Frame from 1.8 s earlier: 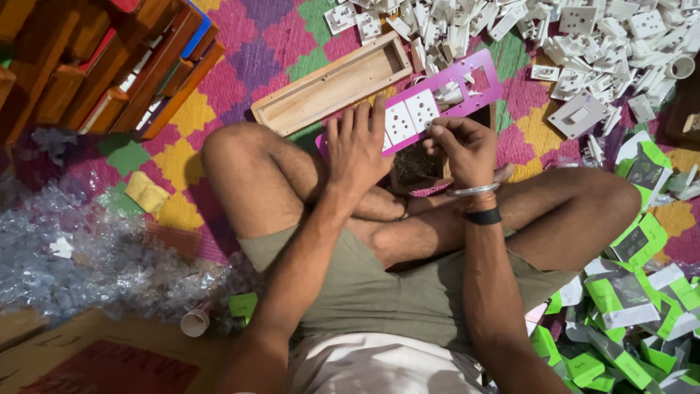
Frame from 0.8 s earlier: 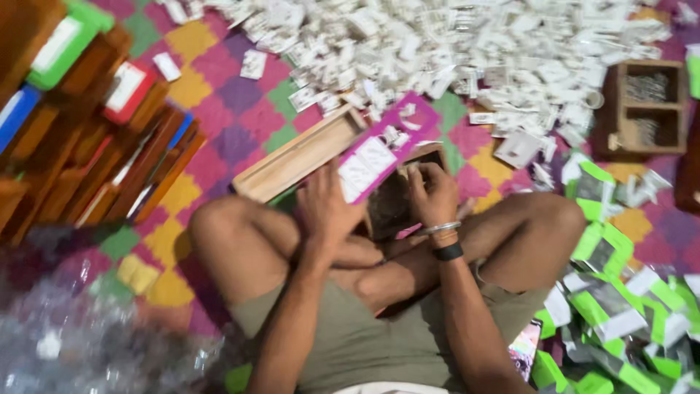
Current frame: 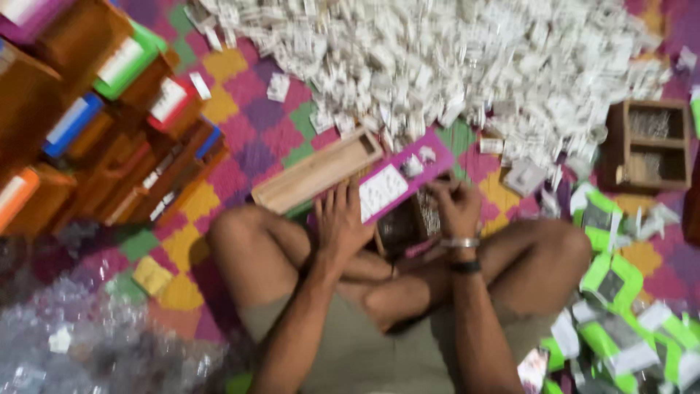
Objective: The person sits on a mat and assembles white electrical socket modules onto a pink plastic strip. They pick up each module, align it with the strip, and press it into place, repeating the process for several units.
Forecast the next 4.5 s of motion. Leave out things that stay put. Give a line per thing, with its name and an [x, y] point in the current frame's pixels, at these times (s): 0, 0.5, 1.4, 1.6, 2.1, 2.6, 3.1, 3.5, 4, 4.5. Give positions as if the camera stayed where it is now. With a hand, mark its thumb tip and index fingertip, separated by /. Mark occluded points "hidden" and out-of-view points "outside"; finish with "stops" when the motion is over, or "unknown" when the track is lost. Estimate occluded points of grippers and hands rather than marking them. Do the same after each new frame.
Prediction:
pink plastic switchboard strip: [383, 188] [390, 198] [400, 195] [404, 193] [361, 177] [369, 182] [381, 192] [380, 193] [375, 193] [367, 192]
left hand: [377, 213]/[354, 174] [377, 223]/[368, 181] [389, 232]/[398, 191] [387, 238]/[411, 201] [351, 202]/[349, 160] [352, 201]/[378, 188] [362, 209]/[387, 203] [360, 210]/[383, 199] [352, 209]/[380, 196] [349, 204]/[373, 194]
right hand: [439, 185]/[437, 186] [413, 185]/[411, 181] [442, 176]/[436, 176] [442, 172]/[436, 174] [392, 231]/[395, 233] [390, 231]/[392, 226] [406, 187]/[405, 187] [402, 189]/[399, 190] [395, 192]/[399, 191] [390, 206]/[392, 193]

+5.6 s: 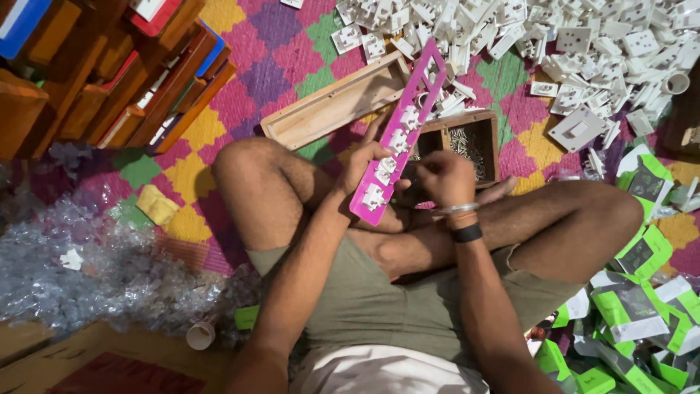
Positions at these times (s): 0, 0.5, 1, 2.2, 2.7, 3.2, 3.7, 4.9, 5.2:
pink plastic switchboard strip: [399, 134] [416, 149] [419, 151] [421, 157] [419, 163] stops
left hand: [387, 153]/[392, 111] [401, 174]/[422, 126] [403, 180]/[429, 129] [408, 180]/[425, 131] [411, 182]/[427, 135] [413, 186]/[434, 138] [410, 186]/[434, 137] [414, 182]/[435, 136] [415, 181]/[433, 137]
right hand: [421, 165]/[423, 159] [439, 143]/[444, 135] [442, 143]/[448, 134] [437, 146]/[446, 139] [439, 145]/[444, 138] [446, 138]/[448, 136] [449, 137]/[455, 138] [447, 134]/[446, 133] [447, 137]/[451, 138]

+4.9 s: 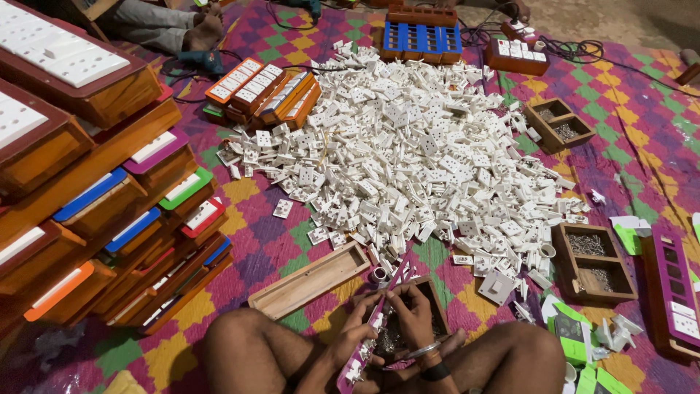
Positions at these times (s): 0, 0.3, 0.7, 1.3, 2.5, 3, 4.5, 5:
pink plastic switchboard strip: [376, 323] [377, 322] [377, 323] [379, 323] [396, 279] [385, 270] [382, 274] [383, 285]
left hand: [372, 333]/[382, 296] [373, 334]/[381, 297] [375, 333]/[383, 298] [377, 333]/[385, 297] [387, 312]/[365, 261] [370, 298]/[365, 251] [387, 304]/[360, 270] [386, 308]/[364, 264]
right hand: [391, 295]/[390, 295] [392, 298]/[395, 299] [393, 296]/[394, 298] [398, 292]/[396, 293] [433, 275]/[429, 292] [435, 273]/[435, 276] [498, 228]/[502, 223] [481, 224]/[487, 222]

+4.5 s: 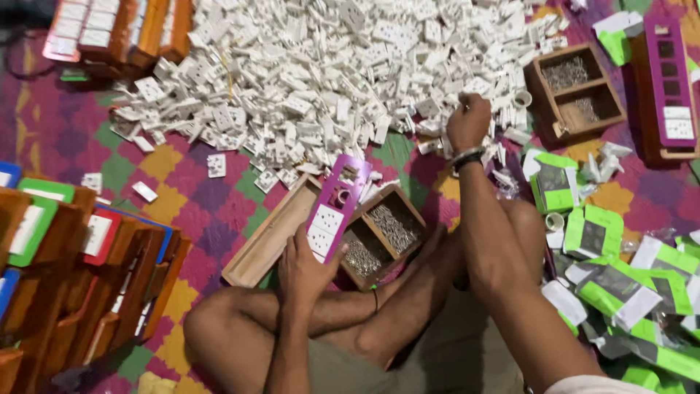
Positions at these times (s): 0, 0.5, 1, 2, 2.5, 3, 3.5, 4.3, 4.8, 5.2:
pink plastic switchboard strip: [330, 217] [333, 230] [324, 228] [318, 225] [315, 226] [322, 227] [323, 224] [326, 226] [323, 233] [301, 225]
white switch module: hidden hidden hidden [389, 144] [367, 173] [337, 203] [340, 206] [344, 206] [341, 215] [316, 202]
left hand: [343, 247]/[305, 221] [343, 252]/[305, 216] [329, 250]/[299, 216] [325, 249]/[292, 217] [324, 244]/[288, 215] [330, 248]/[296, 216] [330, 246]/[296, 217] [333, 249]/[300, 215] [333, 258]/[295, 224] [314, 245]/[273, 220]
right hand: [461, 105]/[464, 97] [438, 108]/[445, 104] [428, 131]/[423, 121] [390, 157]/[389, 138] [377, 188]/[377, 170] [345, 216]/[349, 207] [403, 170]/[398, 159] [388, 190]/[385, 186] [379, 210]/[378, 201] [392, 242]/[403, 226]

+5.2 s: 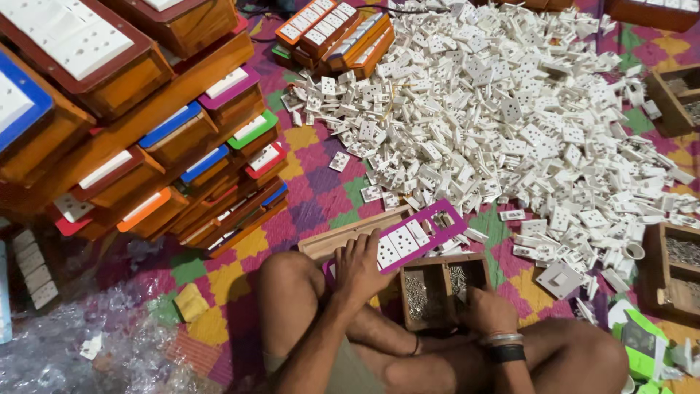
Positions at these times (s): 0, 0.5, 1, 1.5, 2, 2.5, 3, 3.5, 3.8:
pink plastic switchboard strip: [396, 245] [404, 246] [412, 259] [412, 262] [414, 267] [412, 263] [410, 260] [416, 265] [419, 269]
white switch module: [418, 233] [424, 236] [436, 250] [437, 256] [438, 261] [436, 257] [432, 252] [439, 258] [444, 263]
white switch module: [475, 250] [465, 250] [455, 249] [465, 267] [450, 258] [447, 255] [443, 249] [450, 255] [456, 260]
left hand: [397, 268]/[376, 229] [403, 272]/[382, 231] [408, 285]/[395, 240] [407, 283]/[397, 241] [411, 286]/[401, 244] [409, 281]/[400, 241] [407, 280]/[395, 241] [411, 282]/[401, 244] [417, 292]/[408, 247]
right hand: [456, 309]/[473, 301] [473, 295]/[478, 291] [458, 260]/[461, 247] [472, 262]/[472, 253] [448, 263]/[454, 257] [472, 278]/[475, 272] outside [572, 347]/[582, 341] [491, 255]/[481, 257]

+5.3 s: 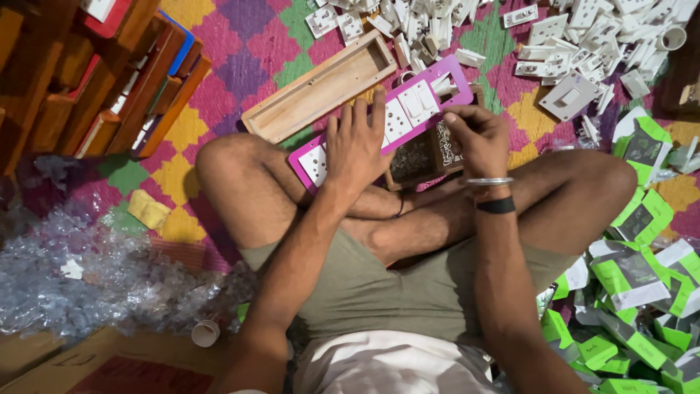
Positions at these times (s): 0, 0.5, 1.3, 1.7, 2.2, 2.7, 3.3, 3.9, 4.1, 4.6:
pink plastic switchboard strip: [382, 125] [385, 124] [381, 121] [379, 126] [380, 127] [385, 123] [380, 120] [387, 121] [395, 123] [398, 129]
white switch module: [410, 106] [416, 108] [407, 102] [408, 107] [409, 106] [410, 105] [404, 102] [410, 104] [418, 107] [425, 110]
white switch module: [424, 98] [429, 99] [421, 93] [420, 98] [421, 99] [424, 96] [417, 93] [425, 96] [432, 100] [436, 107]
left hand: [390, 151]/[377, 91] [396, 148]/[380, 93] [396, 142]/[370, 86] [390, 148]/[372, 89] [392, 150]/[375, 89] [397, 147]/[375, 92] [393, 141]/[368, 89] [399, 143]/[374, 89] [402, 150]/[385, 96] [405, 149]/[394, 94]
right hand: [449, 119]/[448, 114] [439, 115]/[459, 111] [457, 131]/[468, 125] [433, 125]/[430, 129] [426, 121]/[426, 118] [425, 119]/[429, 125] [453, 135]/[451, 129] [455, 118]/[446, 113] [448, 126]/[443, 120] [445, 123]/[443, 116]

